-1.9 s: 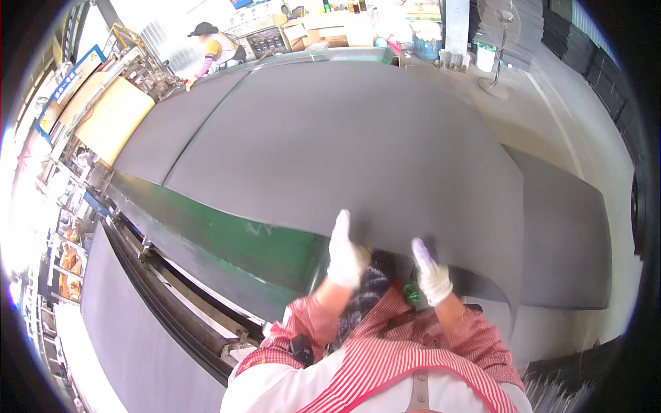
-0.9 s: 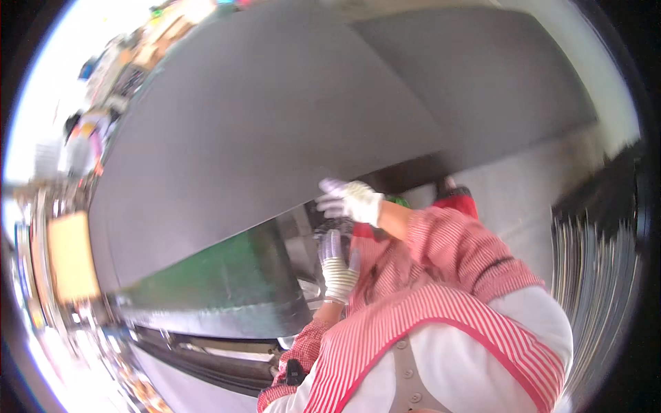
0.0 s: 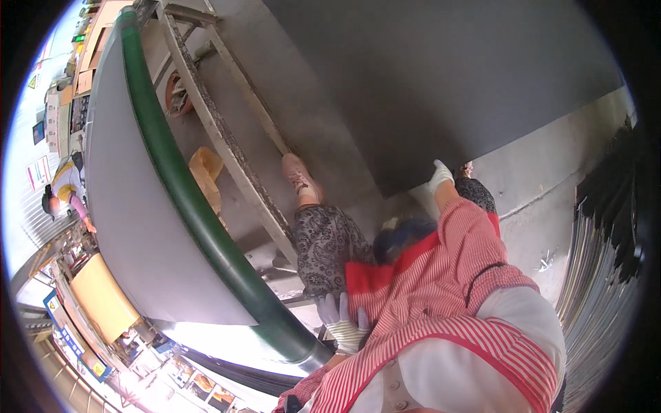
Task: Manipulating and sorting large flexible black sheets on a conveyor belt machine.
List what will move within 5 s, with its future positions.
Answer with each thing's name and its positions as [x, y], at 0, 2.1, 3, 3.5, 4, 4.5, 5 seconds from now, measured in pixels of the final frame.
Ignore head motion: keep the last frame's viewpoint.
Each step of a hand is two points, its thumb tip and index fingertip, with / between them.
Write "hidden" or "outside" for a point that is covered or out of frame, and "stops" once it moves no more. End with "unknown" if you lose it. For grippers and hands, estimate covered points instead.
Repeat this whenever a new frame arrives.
large flexible black sheet: [454, 67] [181, 360] [150, 383] stops
large flexible black sheet: hidden outside outside [476, 91] [444, 70] [599, 124] outside
left hand: [360, 309]/[343, 296] [218, 330]/[220, 313] [297, 302]/[280, 295] [348, 310]/[323, 300] [350, 314]/[320, 304] [556, 261]/[557, 211] [171, 364]/[165, 356]
right hand: [439, 161]/[433, 165] [459, 258]/[473, 252] [367, 234]/[359, 227] [440, 166]/[439, 172] [441, 155]/[436, 161] [582, 174]/[565, 148] [610, 207]/[605, 189]

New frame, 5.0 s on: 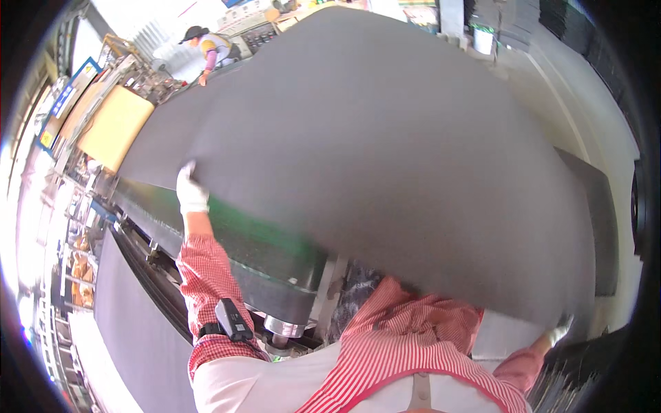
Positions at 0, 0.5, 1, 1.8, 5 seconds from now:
large flexible black sheet: [382, 160] [339, 153] [326, 146] [340, 157] [187, 175]
large flexible black sheet: [601, 222] [601, 222] [601, 222] [601, 222] [344, 201]
left hand: [206, 168]/[211, 160] [358, 220]/[365, 217] [291, 199]/[298, 197] [299, 242]/[302, 236] [269, 260]/[276, 255]
right hand: [573, 316]/[570, 310] [471, 240]/[470, 232] [489, 245]/[474, 245] [424, 254]/[409, 258] [483, 338]/[476, 328]

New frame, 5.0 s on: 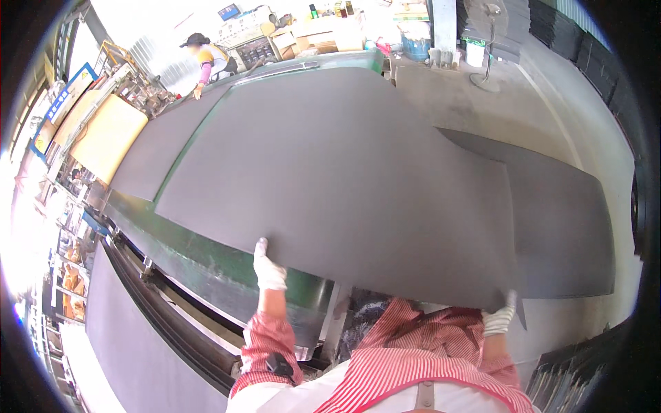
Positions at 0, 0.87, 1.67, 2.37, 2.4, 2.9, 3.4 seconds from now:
large flexible black sheet: [336, 176] [351, 172] [187, 152] stops
large flexible black sheet: [553, 217] [553, 217] [504, 229] [530, 194] [533, 192] [445, 170] [381, 191]
left hand: [261, 240]/[268, 234] [271, 237]/[274, 238] [388, 325]/[395, 311] [476, 273]/[475, 254] [489, 260]/[487, 243] [279, 166]/[277, 154] [356, 264]/[364, 259]
right hand: [512, 291]/[501, 285] [437, 264]/[416, 273] [454, 298]/[443, 306] [511, 244]/[504, 245] [518, 240]/[511, 241] [585, 301]/[581, 293] [468, 281]/[478, 269]

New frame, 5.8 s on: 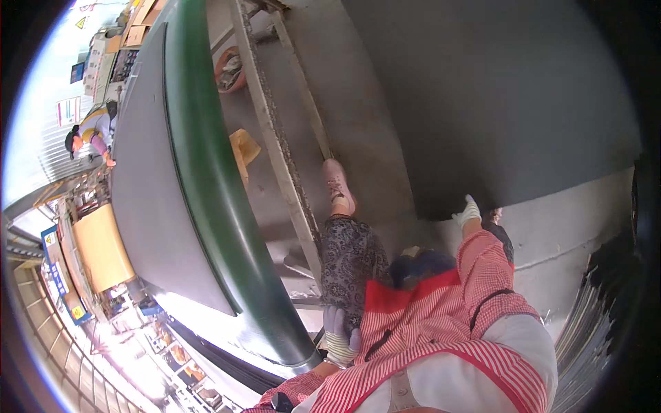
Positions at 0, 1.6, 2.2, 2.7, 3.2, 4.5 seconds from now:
large flexible black sheet: [491, 103] [215, 218] [214, 204] [248, 176] [261, 178] [261, 178]
large flexible black sheet: hidden [569, 250] [569, 250] [569, 250] [569, 250] [589, 340]
left hand: [364, 327]/[349, 308] [260, 305]/[268, 291] [271, 318]/[292, 292] [249, 279]/[250, 270] [396, 300]/[381, 285] outside
right hand: [480, 196]/[476, 200] [460, 337]/[432, 302] [388, 330]/[377, 294] [477, 224]/[469, 216] [483, 209]/[480, 207] unknown

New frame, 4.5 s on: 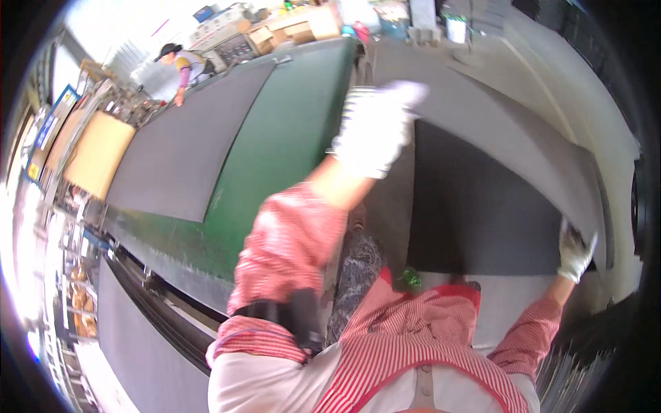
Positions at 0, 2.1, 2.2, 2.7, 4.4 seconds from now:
large flexible black sheet: [506, 129] [332, 156] stops
large flexible black sheet: [485, 212] [485, 212] [485, 212] [485, 209] [275, 223]
left hand: [410, 106]/[419, 93] [302, 255]/[303, 247] [318, 268]/[317, 258] [360, 309]/[350, 287] [236, 232]/[248, 224]
right hand: [592, 230]/[582, 217] [398, 250]/[384, 255] [389, 250]/[375, 258] [446, 271]/[439, 279] [486, 270]/[493, 251]

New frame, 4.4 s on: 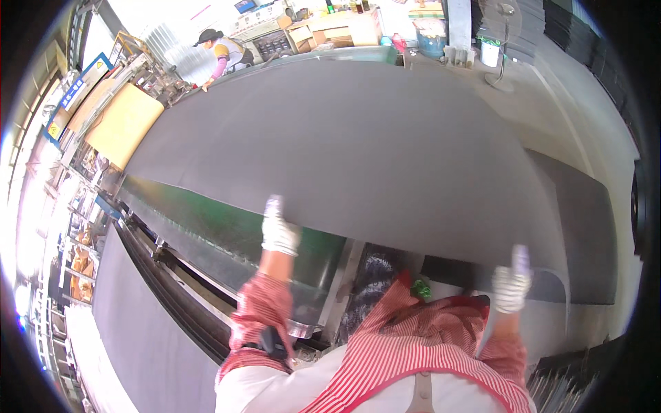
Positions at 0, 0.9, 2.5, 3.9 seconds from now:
large flexible black sheet: [356, 155] [345, 131] [186, 133] [186, 133]
large flexible black sheet: [580, 227] [580, 227] [485, 245] [373, 158]
left hand: [276, 196]/[287, 192] [301, 219]/[289, 218] [383, 275]/[383, 262] [376, 234]/[380, 230]
right hand: [505, 262]/[513, 244] [456, 225]/[441, 227] [441, 300]/[442, 295] [490, 260]/[501, 243]

